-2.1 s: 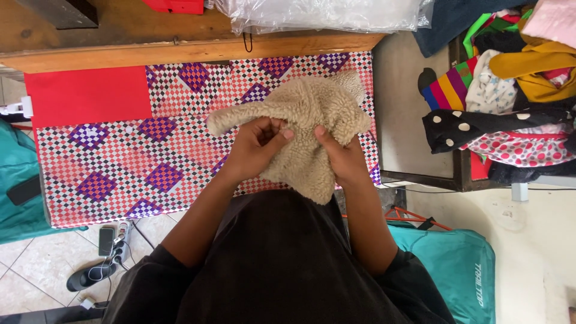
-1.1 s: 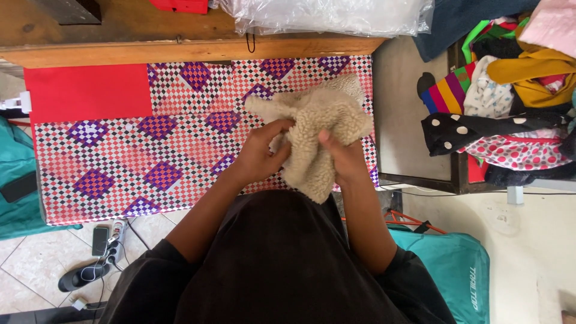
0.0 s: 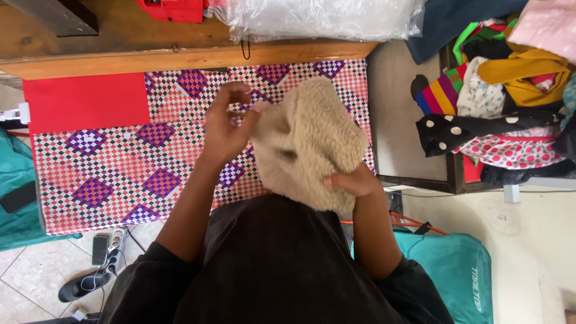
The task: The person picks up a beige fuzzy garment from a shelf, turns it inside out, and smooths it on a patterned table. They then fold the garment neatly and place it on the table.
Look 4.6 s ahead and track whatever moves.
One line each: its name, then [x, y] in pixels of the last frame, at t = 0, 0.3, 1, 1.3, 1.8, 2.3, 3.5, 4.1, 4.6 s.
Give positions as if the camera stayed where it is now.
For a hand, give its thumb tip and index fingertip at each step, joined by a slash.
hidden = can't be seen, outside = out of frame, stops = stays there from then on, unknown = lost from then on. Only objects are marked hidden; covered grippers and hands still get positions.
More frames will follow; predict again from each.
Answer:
beige fuzzy fleece garment: [311, 142] [304, 151] [285, 130] [294, 142] [300, 156] [298, 142] [292, 143] [284, 145] [252, 157]
left hand: [256, 108]/[248, 89] [281, 124]/[285, 127] [264, 142]/[272, 130] [283, 155]/[296, 146] [297, 142]/[291, 126] [280, 121]/[286, 120] [287, 140]/[277, 115] [267, 130]/[262, 118] [211, 160]/[209, 167]
right hand: [322, 181]/[321, 141] [318, 191]/[311, 150] [333, 120]/[344, 105] [322, 133]/[306, 111] [325, 131]/[317, 121] [333, 131]/[322, 115] [321, 126]/[323, 112] [316, 132]/[316, 120] [272, 140]/[271, 125]

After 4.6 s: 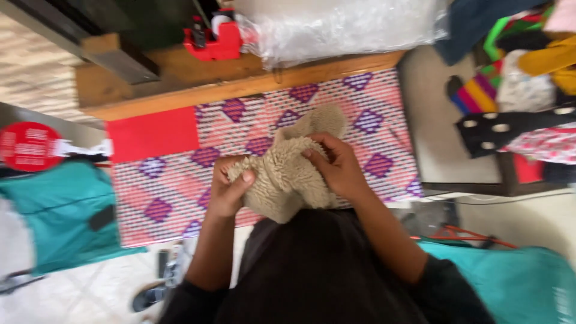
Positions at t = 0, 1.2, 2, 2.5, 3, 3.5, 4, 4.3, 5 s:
beige fuzzy fleece garment: [286, 169] [352, 174] [277, 160] [277, 169] [304, 142] [312, 150] [307, 154] [297, 153] [297, 153]
left hand: [251, 174]/[249, 180] [346, 140]/[360, 131] [272, 150]/[287, 143] [241, 135]/[264, 151] [238, 147]/[257, 166] [278, 158]/[267, 155] [287, 149]/[295, 145] [283, 172]/[278, 169] [279, 149]/[285, 135]
right hand: [304, 153]/[302, 139] [456, 133]/[427, 131] [336, 151]/[360, 118] [334, 173]/[326, 158] [358, 159]/[363, 142] [321, 189]/[325, 167] [326, 170]/[327, 174] [326, 170]/[322, 161] [315, 167]/[312, 164]

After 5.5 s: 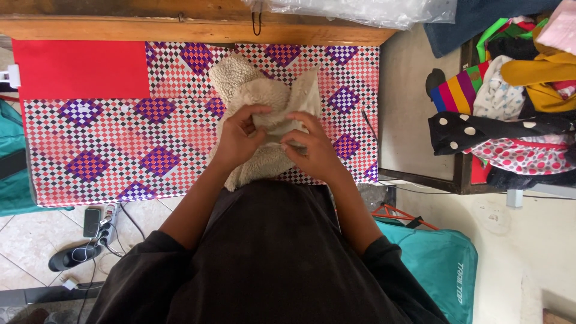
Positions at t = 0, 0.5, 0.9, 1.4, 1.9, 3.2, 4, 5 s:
left hand: [265, 130]/[269, 110] [272, 131]/[268, 101] [274, 133]/[268, 105] [273, 134]/[270, 97] [276, 135]/[266, 106] [249, 138]/[249, 127] [280, 126]/[278, 135] [285, 133]/[284, 134]
right hand: [282, 144]/[282, 142] [286, 139]/[280, 136] [283, 140]/[279, 137] [282, 135]/[280, 129] [284, 134]/[283, 131] [288, 150]/[286, 145] [283, 144]/[282, 139] [282, 138]/[284, 133]

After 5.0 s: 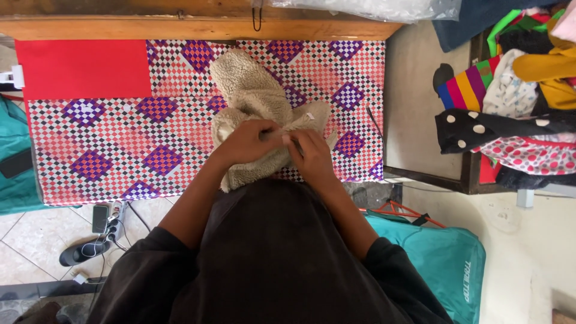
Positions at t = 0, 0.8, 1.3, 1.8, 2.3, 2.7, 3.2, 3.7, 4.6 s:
beige fuzzy fleece garment: [266, 113] [264, 113] [264, 115] [263, 115] [263, 114] [263, 116] [264, 115] [265, 114] [323, 125]
left hand: [286, 133]/[286, 134] [280, 131]/[281, 134] [273, 134]/[276, 141] [273, 139]/[276, 139] [273, 130]/[277, 138] [274, 134]/[278, 139] [276, 149]/[274, 138] [281, 148]/[276, 138] [325, 156]/[330, 143]
right hand: [284, 138]/[286, 133] [286, 138]/[288, 133] [279, 142]/[279, 137] [281, 142]/[279, 138] [280, 141]/[282, 140] [279, 140]/[281, 134] [280, 144]/[279, 141] [287, 143]/[285, 146] [335, 153]/[341, 151]

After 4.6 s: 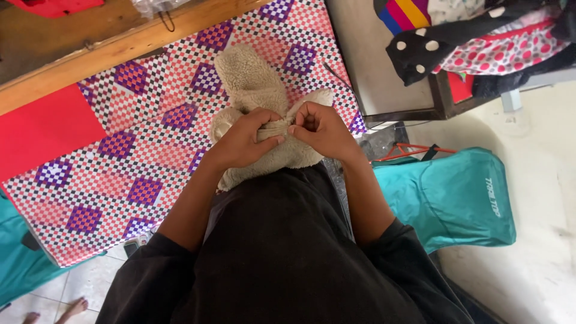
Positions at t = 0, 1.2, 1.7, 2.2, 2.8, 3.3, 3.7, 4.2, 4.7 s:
beige fuzzy fleece garment: [267, 106] [276, 94] [295, 101] [296, 97] [296, 87] [292, 82] [290, 86] stops
left hand: [281, 138]/[281, 122] [299, 116]/[278, 99] [307, 107]/[312, 106] [303, 108]/[306, 112] [313, 118]/[311, 110] [302, 107]/[298, 110] [303, 116]/[302, 110] [304, 113]/[297, 116] [307, 120]/[306, 113]
right hand: [293, 129]/[298, 126] [293, 135]/[295, 130] [315, 119]/[314, 117] [315, 116]/[315, 115] [315, 112]/[315, 109] [316, 113]/[314, 112] [316, 113]/[315, 115] [310, 115]/[313, 118] [316, 118]/[314, 117]

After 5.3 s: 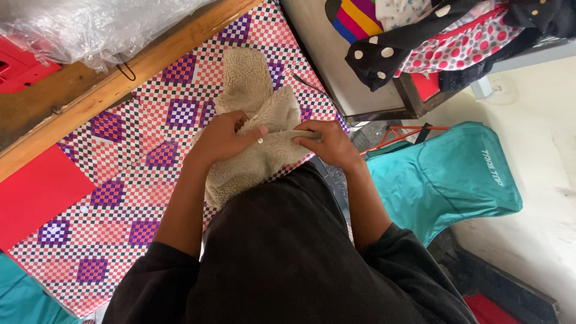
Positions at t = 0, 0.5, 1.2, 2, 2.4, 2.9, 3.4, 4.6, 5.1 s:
beige fuzzy fleece garment: [256, 126] [248, 111] stops
left hand: [264, 131]/[249, 129] [279, 124]/[283, 117] [277, 133]/[282, 126] [284, 136]/[287, 131] [284, 137]/[283, 126] [282, 136]/[285, 134] [286, 135]/[285, 135] [284, 134]/[281, 140] [284, 131]/[286, 131]
right hand: [296, 140]/[293, 132] [290, 158]/[284, 149] [291, 135]/[290, 131] [291, 131]/[292, 130] [290, 134]/[287, 125] [293, 130]/[292, 128] stops

